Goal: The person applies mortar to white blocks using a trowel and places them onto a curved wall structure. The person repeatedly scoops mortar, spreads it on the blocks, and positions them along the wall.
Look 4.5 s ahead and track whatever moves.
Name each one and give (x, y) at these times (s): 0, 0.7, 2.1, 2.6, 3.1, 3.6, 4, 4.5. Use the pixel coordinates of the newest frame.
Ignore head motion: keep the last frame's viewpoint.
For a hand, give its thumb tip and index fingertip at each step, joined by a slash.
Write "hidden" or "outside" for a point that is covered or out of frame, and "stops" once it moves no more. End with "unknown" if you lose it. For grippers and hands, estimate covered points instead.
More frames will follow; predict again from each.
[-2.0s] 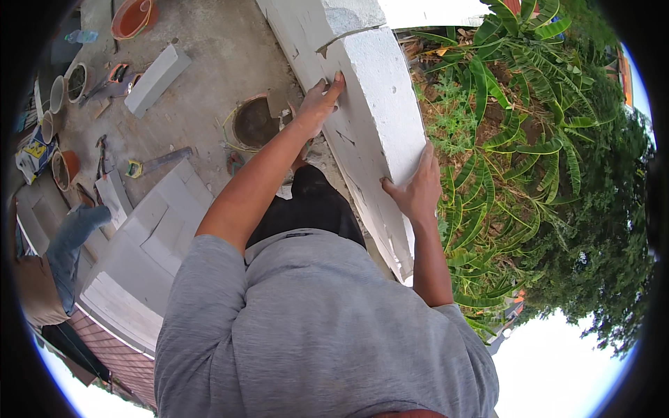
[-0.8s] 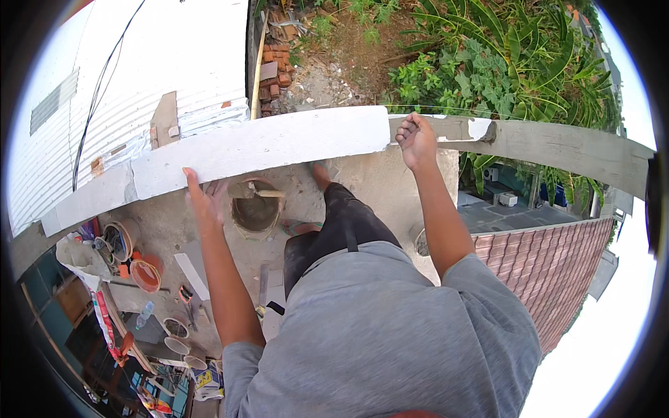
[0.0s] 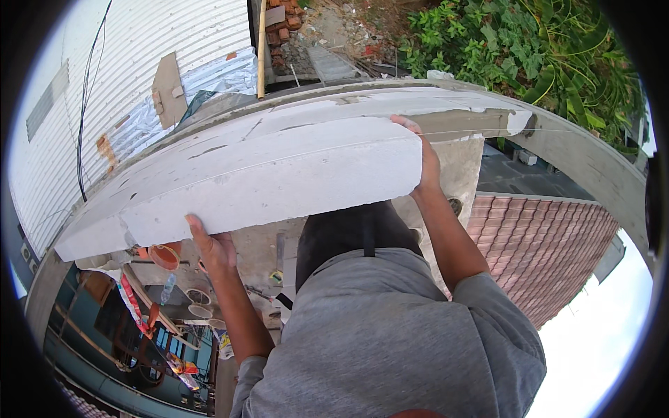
long white concrete block: (282, 176) (282, 177) (251, 209) (255, 203) (241, 226) (236, 234) (220, 236) (218, 234)
left hand: (187, 218)/(193, 198) (188, 221)/(193, 200) (201, 238)/(204, 219) (206, 238)/(210, 217) (221, 237)/(213, 219) (235, 238)/(228, 227) (228, 242)/(220, 235) (228, 240)/(216, 235)
right hand: (413, 128)/(395, 118) (440, 106)/(425, 88) unknown

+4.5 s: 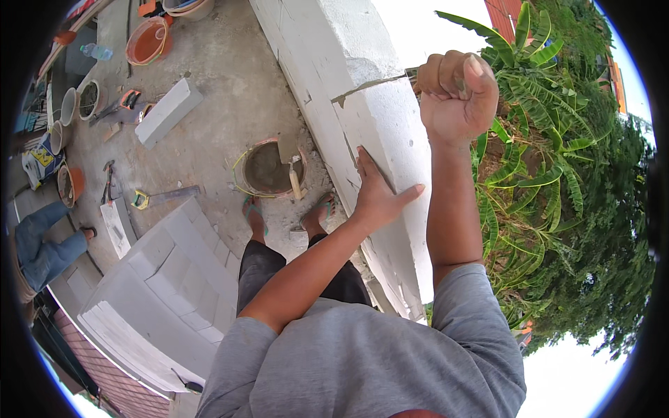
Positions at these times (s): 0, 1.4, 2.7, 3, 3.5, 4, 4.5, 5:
long white concrete block: (397, 167) (379, 177) (387, 198) (391, 191) (394, 197) (402, 199) (396, 198) (394, 203)
left hand: (418, 190)/(357, 148) (418, 168)/(397, 145) (434, 166)/(407, 116) (439, 186)/(455, 127) (442, 198)/(448, 138) (438, 201)/(442, 142) (437, 195)/(446, 135) (431, 172)/(452, 121)
right hand: (469, 61)/(460, 89) (461, 256)/(470, 237) (462, 272)/(471, 244) (460, 276)/(466, 251) (456, 280)/(463, 261) (468, 278)/(470, 279) (468, 278)/(473, 271) (486, 269)/(488, 265)

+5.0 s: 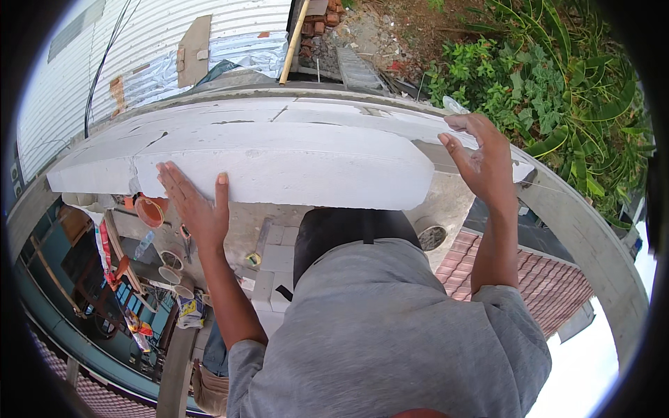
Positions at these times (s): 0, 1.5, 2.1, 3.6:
long white concrete block: (287, 169) hidden (278, 159) (278, 159)
wooden-handled trowel: (259, 236) (259, 236) (259, 236) (331, 147)
right hand: (446, 137)/(453, 123) (333, 199)/(360, 199) (297, 267)/(314, 265) (344, 149)/(342, 144)

